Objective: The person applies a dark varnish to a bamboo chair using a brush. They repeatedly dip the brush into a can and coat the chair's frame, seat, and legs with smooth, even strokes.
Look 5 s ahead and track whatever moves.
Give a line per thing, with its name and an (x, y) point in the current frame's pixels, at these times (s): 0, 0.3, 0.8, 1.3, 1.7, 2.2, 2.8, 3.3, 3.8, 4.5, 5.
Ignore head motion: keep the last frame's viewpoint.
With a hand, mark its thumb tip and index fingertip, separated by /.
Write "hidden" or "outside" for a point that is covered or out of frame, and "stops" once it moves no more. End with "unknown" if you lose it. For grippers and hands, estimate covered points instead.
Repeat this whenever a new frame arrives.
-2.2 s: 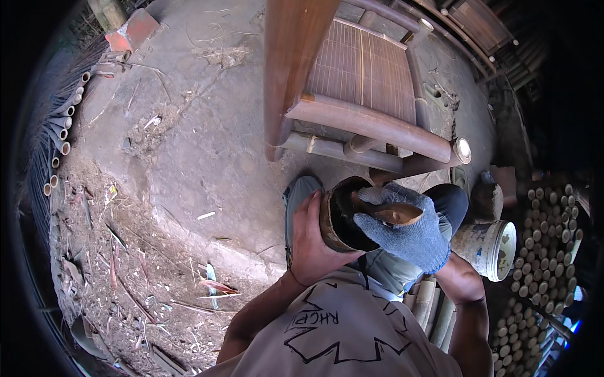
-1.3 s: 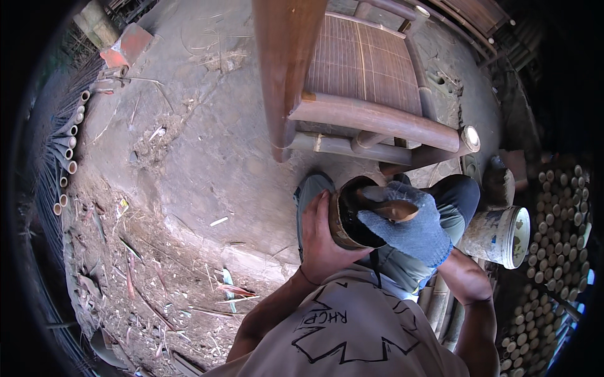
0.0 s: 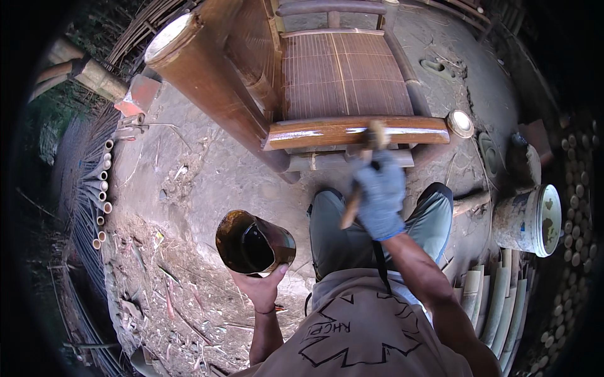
open metal varnish can: (255, 243) (238, 250) (185, 233) hidden hidden hidden hidden hidden hidden hidden hidden
wooden-handled paintbrush: (364, 170) (294, 107) (399, 102) (414, 93) (398, 104) (309, 110) (299, 122) (351, 121) (318, 101) (390, 120) (414, 120)
left hand: (283, 265)/(236, 245) (262, 270)/(218, 258) (189, 234)/(169, 250) unknown
right hand: (360, 171)/(359, 162) (283, 98)/(283, 104) (393, 90)/(391, 97) (413, 101)/(416, 107) (415, 114)/(413, 119) (298, 105)/(306, 117) (297, 112)/(300, 124) (353, 121)/(348, 123) (323, 103)/(312, 101) (414, 124)/(406, 123) (421, 118)/(415, 120)

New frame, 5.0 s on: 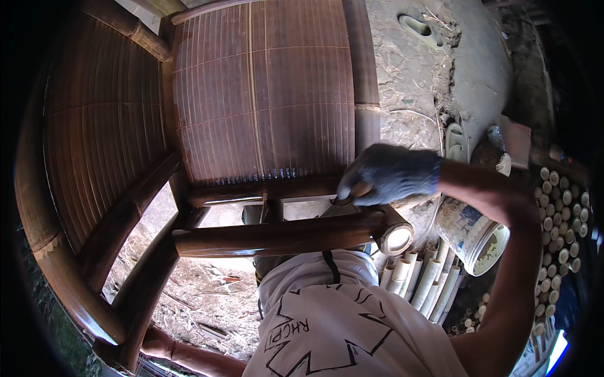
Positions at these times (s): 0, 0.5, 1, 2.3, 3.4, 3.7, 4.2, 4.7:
open metal varnish can: hidden (145, 324) (144, 314) (270, 287) (333, 284) (328, 278) (255, 280) (195, 286)
wooden-handled paintbrush: (346, 198) (420, 191) (350, 261) (357, 293) (348, 295) (372, 288) (286, 300) (197, 236)
right hand: (355, 199)/(348, 195) (416, 210)/(406, 201) (345, 275)/(347, 268) (349, 292)/(355, 288) (332, 302)/(349, 288) (374, 289)/(380, 280) (303, 313)/(291, 288) (204, 241)/(191, 245)

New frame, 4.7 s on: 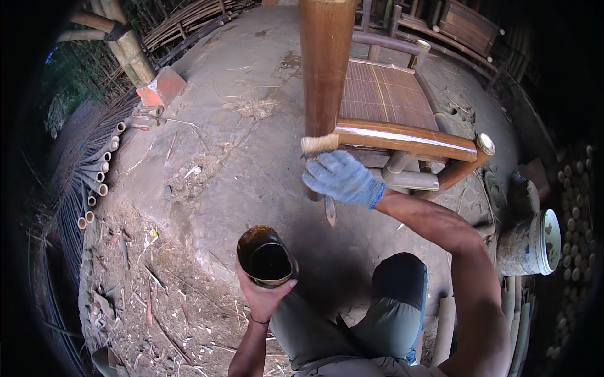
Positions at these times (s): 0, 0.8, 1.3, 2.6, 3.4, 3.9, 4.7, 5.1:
open metal varnish can: (266, 256) (236, 262) (234, 262) (234, 275) (250, 254) (265, 239) (279, 234) (293, 230)
wooden-handled paintbrush: (323, 168) (350, 168) (322, 205) (323, 214) (367, 196) (381, 174) (424, 173) (440, 182)
left hand: (295, 281)/(246, 248) (251, 277)/(215, 262) (243, 270)/(211, 263) (246, 288)/(215, 284) (263, 268)/(232, 252) (276, 257)/(246, 235) (289, 249)/(258, 227) (300, 244)/(273, 223)
right hand: (323, 183)/(308, 179) (361, 163)/(355, 152) (321, 211)/(315, 200) (327, 220)/(316, 213) (371, 194)/(370, 183) (371, 180)/(375, 173) (421, 178)/(423, 171) (434, 184)/(439, 178)

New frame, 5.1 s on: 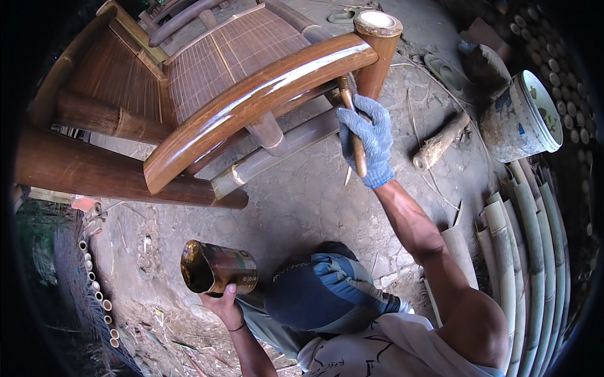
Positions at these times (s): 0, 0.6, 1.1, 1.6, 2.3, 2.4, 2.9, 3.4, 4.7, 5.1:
open metal varnish can: (219, 269) (225, 274) (222, 278) (215, 280) (217, 271) (217, 273) (222, 274) (226, 277) (220, 262) (225, 256)
wooden-handled paintbrush: (350, 113) (287, 169) (261, 162) (321, 163) (317, 123) (357, 108) (371, 112) (369, 150) (369, 159) (371, 150)
left hand: (230, 283)/(202, 270) (246, 289)/(211, 272) (240, 294)/(211, 276) (229, 295)/(199, 279) (227, 286)/(200, 271) (227, 289)/(200, 273) (231, 289)/(207, 275) (236, 292)/(213, 279) (225, 276)/(202, 265) (235, 271)/(209, 255)
right hand: (343, 119)/(343, 110) (290, 190)/(282, 184) (260, 181)/(254, 172) (320, 168)/(316, 163) (347, 120)/(339, 111) (381, 113)/(372, 105) (366, 131)/(357, 122) (366, 163)/(362, 158) (371, 164)/(365, 161) (374, 145)/(376, 142)

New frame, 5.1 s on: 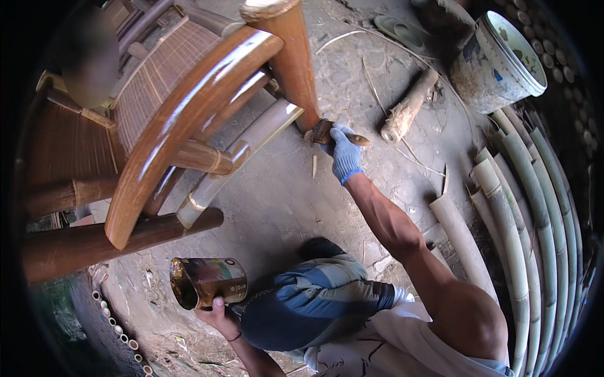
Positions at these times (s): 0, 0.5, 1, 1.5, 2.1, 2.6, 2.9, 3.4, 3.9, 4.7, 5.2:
open metal varnish can: (208, 283) (215, 286) (229, 266) (256, 235) (267, 230) (263, 233) (244, 253) (234, 268) (229, 271) (228, 286) (231, 290)
wooden-handled paintbrush: (332, 135) outside (348, 139) (265, 218) (260, 221) (258, 217) (209, 211) (280, 161) (276, 112) (188, 207) (210, 244)
left hand: (218, 296)/(195, 284) (224, 300)/(200, 286) (254, 281)/(218, 267) (288, 250)/(227, 237) (296, 246)/(237, 230) (291, 247)/(235, 234) (273, 262)/(222, 257) (263, 277)/(218, 271) (255, 279)/(215, 272) (258, 294)/(214, 289) (260, 297)/(218, 292)
right hand: (333, 128)/(336, 125) outside (356, 128)/(354, 126) (270, 227)/(258, 199) (256, 235)/(250, 219) (258, 218)/(250, 202) (218, 209)/(211, 198) (288, 165)/(279, 164) (270, 101)/(278, 101) (192, 206)/(188, 200) (214, 242)/(208, 241)

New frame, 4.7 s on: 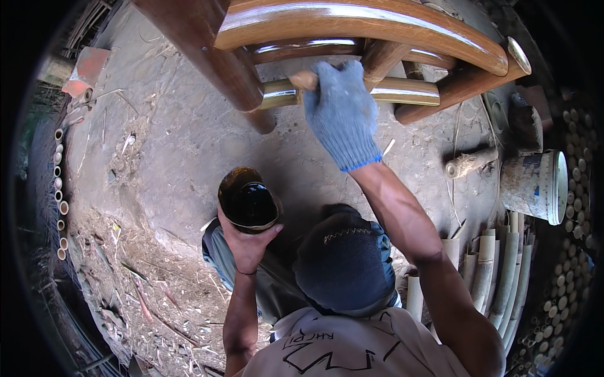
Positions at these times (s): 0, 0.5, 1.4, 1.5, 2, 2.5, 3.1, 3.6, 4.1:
open metal varnish can: (249, 201) (249, 207) (256, 197) (257, 200) (247, 207) (245, 210) (206, 230) (203, 241) (200, 247)
wooden-handled paintbrush: (304, 87) (283, 141) (428, 121) (406, 110) (300, 91) (437, 121) (343, 140) (278, 140) hidden
left hand: (279, 228)/(227, 195) (280, 232)/(228, 201) (281, 222)/(233, 193) (282, 225)/(234, 195) (277, 233)/(226, 204) (276, 235)/(226, 205) (229, 251)/(187, 236) (234, 259)/(190, 243) (238, 273)/(178, 243)
right hand: (311, 89)/(313, 81) (288, 143)/(285, 137) (425, 120)/(433, 114) (410, 110)/(416, 102) (306, 111)/(292, 101) (428, 121)/(436, 114) (349, 140)/(348, 135) (292, 157)/(280, 151) unknown

